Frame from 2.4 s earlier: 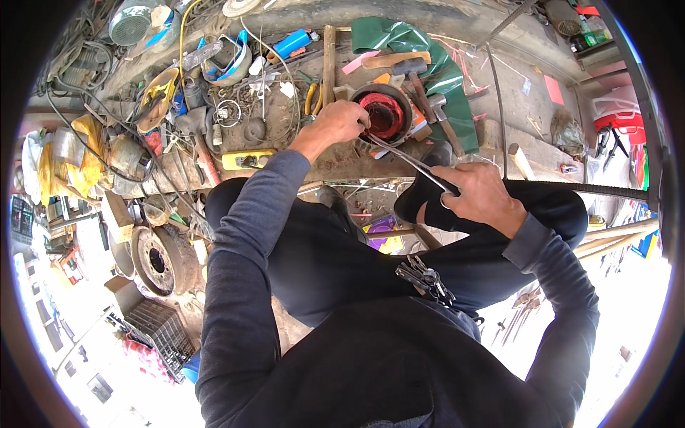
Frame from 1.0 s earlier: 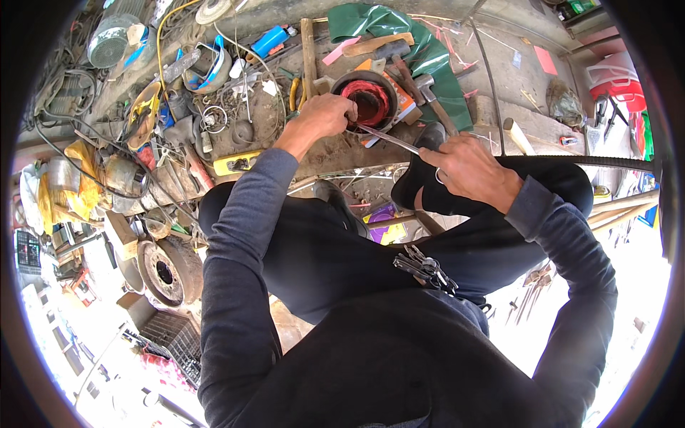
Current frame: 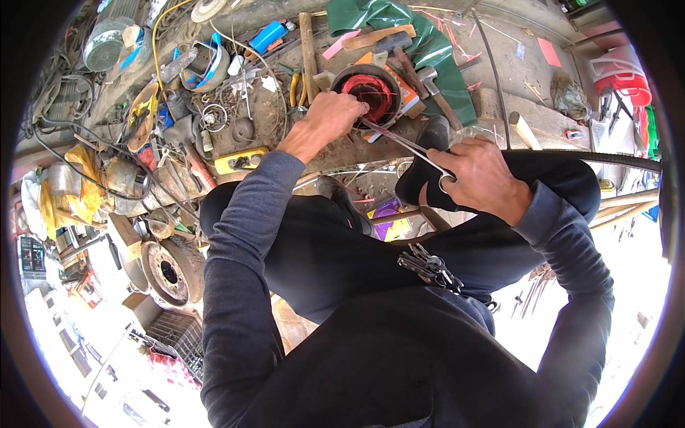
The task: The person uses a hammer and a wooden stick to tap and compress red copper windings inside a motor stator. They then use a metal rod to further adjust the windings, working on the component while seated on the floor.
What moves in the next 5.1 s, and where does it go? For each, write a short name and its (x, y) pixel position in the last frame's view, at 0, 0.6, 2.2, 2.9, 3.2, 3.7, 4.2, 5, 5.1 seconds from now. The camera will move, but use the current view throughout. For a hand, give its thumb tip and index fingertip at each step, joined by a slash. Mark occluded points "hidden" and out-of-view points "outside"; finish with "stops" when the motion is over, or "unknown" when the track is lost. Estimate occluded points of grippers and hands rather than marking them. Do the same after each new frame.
long metal scissors: (409, 146) (405, 141) (400, 145) (395, 141) (392, 138) (388, 138) (399, 145) (472, 71) (462, 71)
left hand: (348, 113)/(359, 112) (344, 114)/(356, 111) (342, 108)/(350, 106) (343, 108)/(348, 104) (342, 107)/(348, 103) (343, 108)/(350, 106) (344, 117)/(350, 112) (336, 85)/(326, 71) (335, 85)/(324, 72)
right hand: (450, 177)/(440, 158) (444, 170)/(435, 150) (434, 174)/(420, 151) (424, 169)/(413, 147) (416, 162)/(407, 142) (405, 165)/(401, 148) (429, 176)/(419, 157) (448, 75)/(444, 85) (435, 80)/(434, 88)

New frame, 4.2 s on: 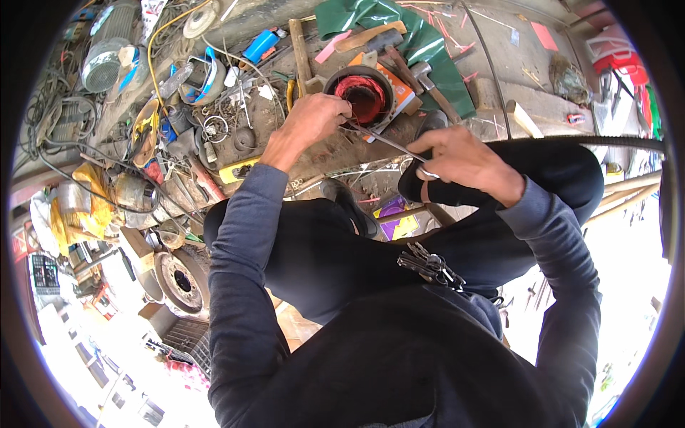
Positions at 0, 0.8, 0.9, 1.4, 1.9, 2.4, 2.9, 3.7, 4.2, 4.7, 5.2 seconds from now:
long metal scissors: (392, 143) (465, 62) (455, 63) (402, 19) (413, 1) outside (485, 1) (483, 9) (446, 24) (399, 153) (405, 124)
left hand: (340, 119)/(345, 114) (329, 88)/(319, 76) (329, 88)/(318, 76) (334, 114)/(313, 105) (346, 105)/(339, 95) (343, 100)/(335, 94) (337, 97)/(333, 95) (339, 90)/(337, 91) (314, 89)/(313, 92) (317, 101)/(316, 106) (346, 111)/(349, 102)
right hand: (424, 173)/(414, 154) (440, 69)/(438, 79) (428, 74)/(428, 83) (382, 38)/(390, 46) (423, 28)/(431, 27) (478, 44)/(478, 34) (481, 49)/(480, 42) (475, 55)/(473, 52) (437, 103)/(444, 87) (438, 186)/(435, 163) (455, 147)/(428, 120)

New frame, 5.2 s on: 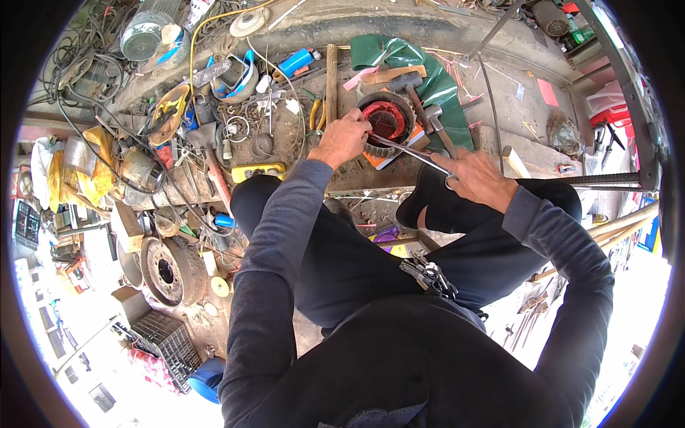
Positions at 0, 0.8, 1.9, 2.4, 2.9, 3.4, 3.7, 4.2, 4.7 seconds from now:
long metal scissors: (415, 155) (408, 147) (403, 149) (394, 156) (395, 160) (395, 156) stops
left hand: (364, 136)/(368, 130) (363, 139)/(366, 135) (353, 147)/(354, 140) (352, 146)/(352, 142) (350, 140)/(347, 137) stops
right hand: (455, 180)/(435, 154) (452, 163)/(434, 147) (448, 171)/(429, 153) (427, 184)/(419, 168) (417, 189)/(410, 167) (423, 185)/(418, 171) (431, 189)/(420, 165) stops

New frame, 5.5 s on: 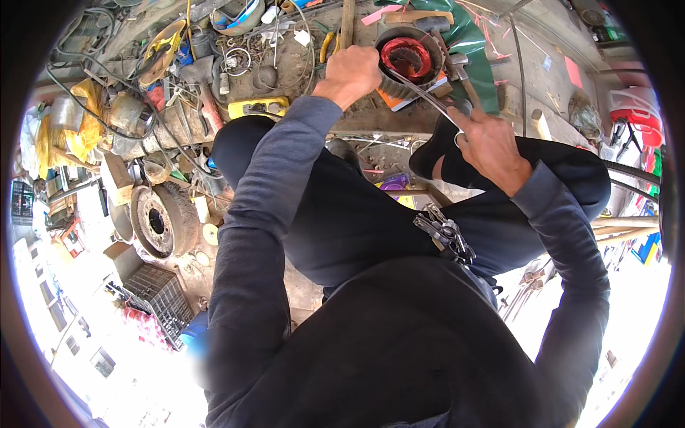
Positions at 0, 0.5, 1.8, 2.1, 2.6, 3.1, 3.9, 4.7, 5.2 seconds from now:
long metal scissors: (426, 97) (422, 92) (434, 98) (433, 98) (421, 97) (423, 100) (417, 102) (410, 91) (415, 97)
left hand: (369, 70)/(368, 67) (369, 69)/(365, 66) (369, 69)/(367, 63) (371, 69)/(367, 62) (368, 69)/(365, 64) (367, 68)/(364, 65) (370, 73)/(368, 70) (376, 89)/(371, 83) (378, 97)/(375, 89)
right hand: (464, 137)/(454, 110) (465, 130)/(450, 103) (459, 126)/(452, 112) (456, 128)/(452, 111) (450, 132)/(445, 108) (451, 134)/(442, 112) (438, 133)/(435, 111) (432, 139)/(434, 130) (438, 138)/(442, 128)

